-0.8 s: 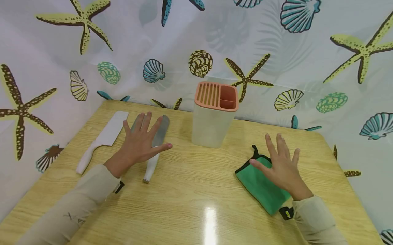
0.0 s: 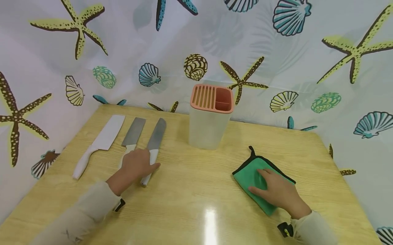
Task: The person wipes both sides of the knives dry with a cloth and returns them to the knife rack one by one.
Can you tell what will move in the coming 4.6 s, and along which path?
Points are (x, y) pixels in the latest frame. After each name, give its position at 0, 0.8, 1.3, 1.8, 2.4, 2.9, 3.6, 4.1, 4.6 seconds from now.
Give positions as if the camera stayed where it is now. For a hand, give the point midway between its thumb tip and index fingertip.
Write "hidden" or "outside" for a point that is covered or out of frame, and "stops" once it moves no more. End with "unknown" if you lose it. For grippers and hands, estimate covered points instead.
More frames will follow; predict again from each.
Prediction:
white-handled chef's knife: (154, 146) (155, 149) (154, 140) (164, 138) (206, 154) (209, 155) (221, 174) (212, 160) (214, 157)
green cloth with black trim: (263, 182) (266, 177) (276, 165) (270, 156) (259, 141) (217, 162) (248, 123) (262, 140) (217, 167)
left hand: (157, 163) (156, 165) (161, 157) (173, 164) (207, 182) (210, 185) (212, 203) (213, 188) (215, 185)
right hand: (251, 175) (256, 173) (276, 159) unknown

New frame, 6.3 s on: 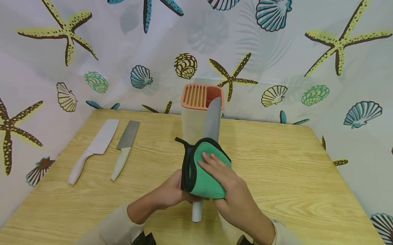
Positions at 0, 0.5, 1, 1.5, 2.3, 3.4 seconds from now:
white-handled chef's knife: (206, 157) (215, 169) (218, 181) (211, 172) (202, 181) (213, 174)
green cloth with black trim: (206, 169) (223, 152) (245, 130) (274, 135) (210, 166) (249, 125)
left hand: (208, 183) (211, 198) (207, 209) (206, 200) (209, 187) (205, 200)
right hand: (208, 170) (225, 154) (247, 132) (277, 125) (216, 169) (251, 117)

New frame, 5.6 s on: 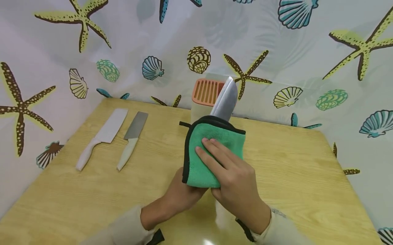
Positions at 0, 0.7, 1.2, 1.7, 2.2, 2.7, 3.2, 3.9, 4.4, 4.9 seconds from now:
white-handled chef's knife: hidden (210, 145) (212, 138) (219, 153) (217, 156) (210, 148) (190, 127) (178, 110) (182, 101) (191, 88)
green cloth with black trim: (213, 152) (252, 104) (212, 150) (248, 113) (268, 117) (280, 130) (270, 145) (256, 165) stops
right hand: (212, 158) (261, 106) (213, 151) (251, 121) (273, 115) (286, 125) unknown

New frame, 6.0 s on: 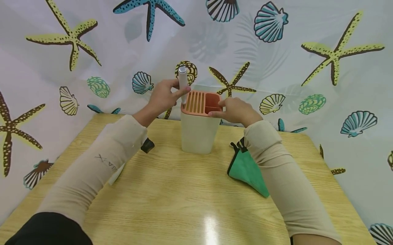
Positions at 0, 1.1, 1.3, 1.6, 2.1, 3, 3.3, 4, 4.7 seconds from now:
small cream-handled cleaver: hidden (124, 144) (125, 144) (124, 144) (125, 146) (125, 145) (138, 137) (174, 158) (193, 163)
green cloth with black trim: (248, 170) (248, 170) (248, 170) (248, 168) (253, 164) (251, 163) (254, 160) (234, 149) (202, 163)
left hand: (190, 90) (125, 154) (125, 155) (128, 153) (126, 159) (131, 155) (144, 153) (178, 180) (193, 185)
right hand: (214, 117) (217, 107) (227, 127) (236, 161) (244, 164) (249, 158) (252, 152) (231, 145) (202, 166)

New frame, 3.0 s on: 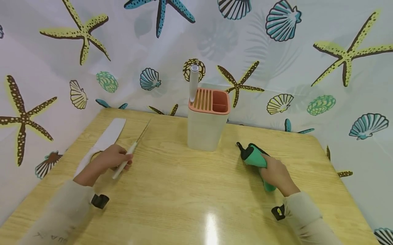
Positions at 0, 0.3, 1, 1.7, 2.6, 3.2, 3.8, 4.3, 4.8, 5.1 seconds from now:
small cream-handled cleaver: (133, 147) (148, 140) (187, 162) (206, 167) (200, 167) (205, 167) (211, 186) (207, 171) (204, 172) (209, 175)
green cloth with black trim: (259, 163) (263, 160) (245, 151) (213, 165) (234, 152) (209, 169) (254, 153) (239, 162) (206, 177) (218, 166)
left hand: (138, 157) (153, 155) (190, 183) (205, 189) (201, 188) (200, 190) (206, 206) (209, 194) (206, 190) (207, 196)
right hand: (257, 159) (262, 153) (245, 147) (215, 170) (237, 150) (214, 176) (254, 143) (241, 160) (213, 181) (222, 171)

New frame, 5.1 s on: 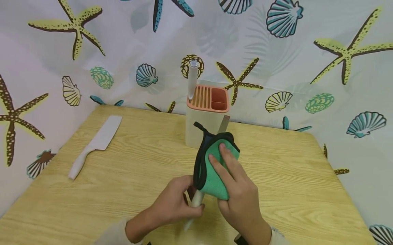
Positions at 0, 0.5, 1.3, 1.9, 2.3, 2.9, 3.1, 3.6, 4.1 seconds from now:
small cream-handled cleaver: (207, 174) (214, 183) (208, 175) (217, 184) (215, 180) (203, 159) (204, 160) (207, 163) (209, 169)
green cloth with black trim: (216, 165) (244, 140) (214, 182) (253, 142) (265, 149) (215, 158) (200, 169) (215, 151) (242, 129)
left hand: (205, 195) (208, 207) (207, 193) (210, 207) (209, 200) (207, 181) unknown
right hand: (221, 169) (249, 143) (222, 182) (256, 142) (265, 138) (229, 162) (206, 175) (222, 157) (249, 129)

